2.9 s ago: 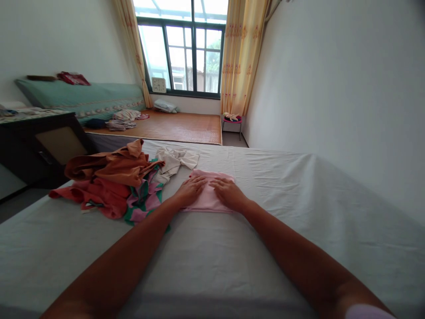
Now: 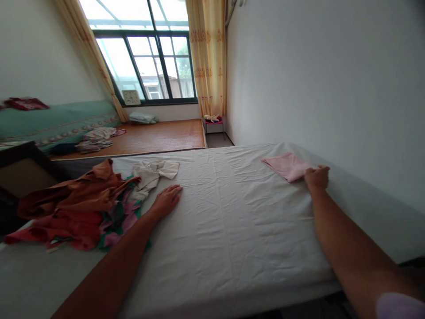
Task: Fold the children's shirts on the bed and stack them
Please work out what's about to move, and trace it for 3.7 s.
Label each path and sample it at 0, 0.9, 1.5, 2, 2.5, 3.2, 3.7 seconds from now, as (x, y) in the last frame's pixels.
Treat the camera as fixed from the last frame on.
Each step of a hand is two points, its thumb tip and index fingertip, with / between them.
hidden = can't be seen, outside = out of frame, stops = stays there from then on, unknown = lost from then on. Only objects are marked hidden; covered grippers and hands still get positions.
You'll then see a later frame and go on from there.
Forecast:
white printed T-shirt: (153, 175) (152, 173) (171, 189) (211, 187) (208, 187) (209, 189) (221, 214)
left hand: (179, 195)/(182, 188) (166, 176)/(167, 174) (214, 220)/(221, 217) (190, 195)/(198, 190) (168, 198)/(175, 192) (157, 181)/(155, 180) unknown
right hand: (311, 169)/(316, 163) (271, 177)/(268, 173) (217, 214)/(207, 209) (266, 161)/(265, 159) (228, 199)/(224, 198) (235, 204)/(233, 207) (212, 178)/(214, 176)

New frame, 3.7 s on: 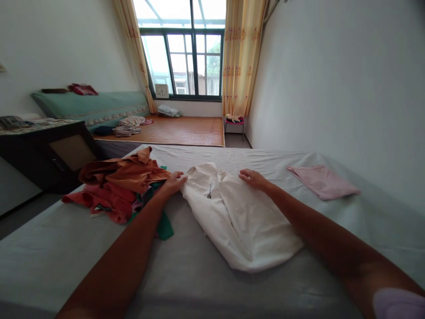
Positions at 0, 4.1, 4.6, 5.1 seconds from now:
white printed T-shirt: (239, 215) (227, 188) (235, 98) (231, 200)
right hand: (237, 177)/(238, 175) (321, 180)/(313, 179) (324, 81)/(327, 80) (311, 206)/(306, 196)

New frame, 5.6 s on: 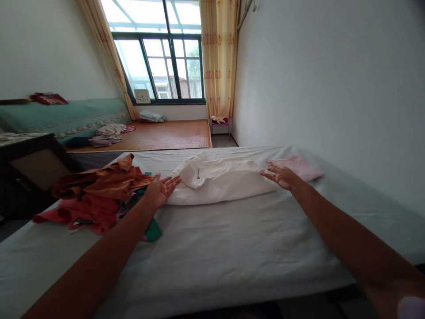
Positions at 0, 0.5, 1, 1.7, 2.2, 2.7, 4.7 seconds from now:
white printed T-shirt: (218, 179) (216, 181) (216, 182) (216, 183) (215, 184) (217, 182) (209, 188)
left hand: (165, 175)/(173, 174) (171, 189)/(171, 186) (173, 197)/(175, 193) (174, 195)/(179, 184) (169, 180)/(173, 177) (175, 172)/(174, 168) (197, 189)/(201, 183)
right hand: (268, 168)/(269, 165) (258, 179)/(260, 172) (267, 182)/(266, 176) (262, 182)/(261, 181) (262, 182)/(260, 182) (263, 181)/(260, 180) (192, 158)/(198, 157)

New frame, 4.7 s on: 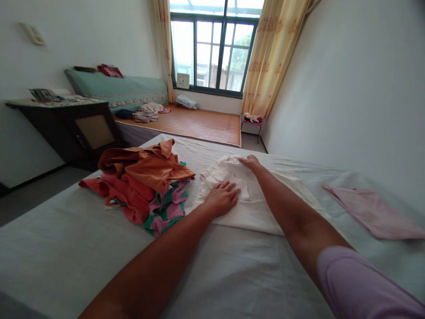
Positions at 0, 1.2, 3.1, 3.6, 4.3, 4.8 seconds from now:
white printed T-shirt: (249, 199) (256, 202) (262, 199) (265, 203) (252, 202) (253, 203)
left hand: (238, 199)/(241, 191) (227, 192)/(227, 182) (212, 171)/(212, 163) (217, 189)/(221, 184) (208, 168)/(208, 161) (201, 171)/(205, 169)
right hand: (234, 158)/(239, 158) (289, 181)/(275, 175) (298, 186)/(296, 176) (321, 184)/(315, 183) (304, 196)/(298, 193) (300, 198)/(294, 192)

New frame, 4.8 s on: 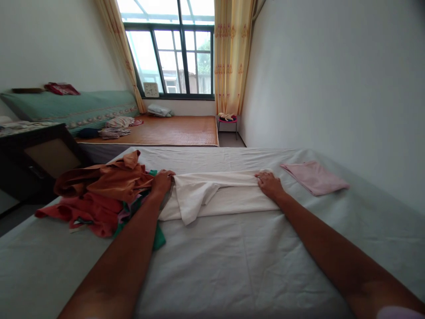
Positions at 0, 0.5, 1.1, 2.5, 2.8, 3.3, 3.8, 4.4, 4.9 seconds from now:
left hand: (171, 175)/(175, 173) (195, 189)/(199, 184) (194, 188)/(199, 183) (194, 185)/(195, 183) (191, 186)/(194, 183) (190, 186)/(193, 183) (211, 197)/(214, 188) (208, 195)/(208, 184) (195, 186)/(193, 178)
right hand: (260, 180)/(256, 176) (272, 177)/(268, 172) (217, 198)/(213, 199) (218, 210)/(216, 187) (224, 202)/(220, 200) (221, 203)/(226, 207) (214, 212)/(212, 209) (260, 179)/(263, 174) (244, 184)/(242, 176)

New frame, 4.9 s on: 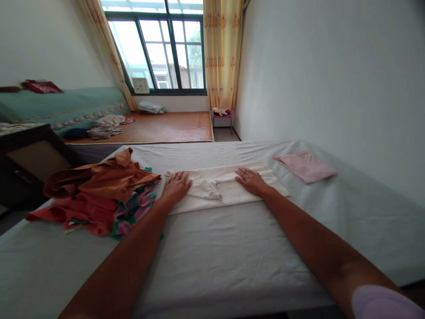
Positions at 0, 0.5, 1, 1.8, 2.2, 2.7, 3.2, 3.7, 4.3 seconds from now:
left hand: (190, 181)/(188, 174) (183, 177)/(182, 171) (197, 185)/(196, 176) (195, 185)/(196, 178) (195, 187)/(200, 178) (187, 203)/(191, 199) (182, 189)/(181, 188) (182, 191)/(183, 181) (188, 190)/(181, 197)
right hand: (238, 177)/(236, 169) (248, 170)/(248, 163) (239, 179)/(237, 172) (256, 172)/(257, 167) (248, 173)/(246, 166) (214, 209)/(208, 187) (215, 185)/(214, 185) (217, 186)/(216, 179) (215, 191)/(211, 191)

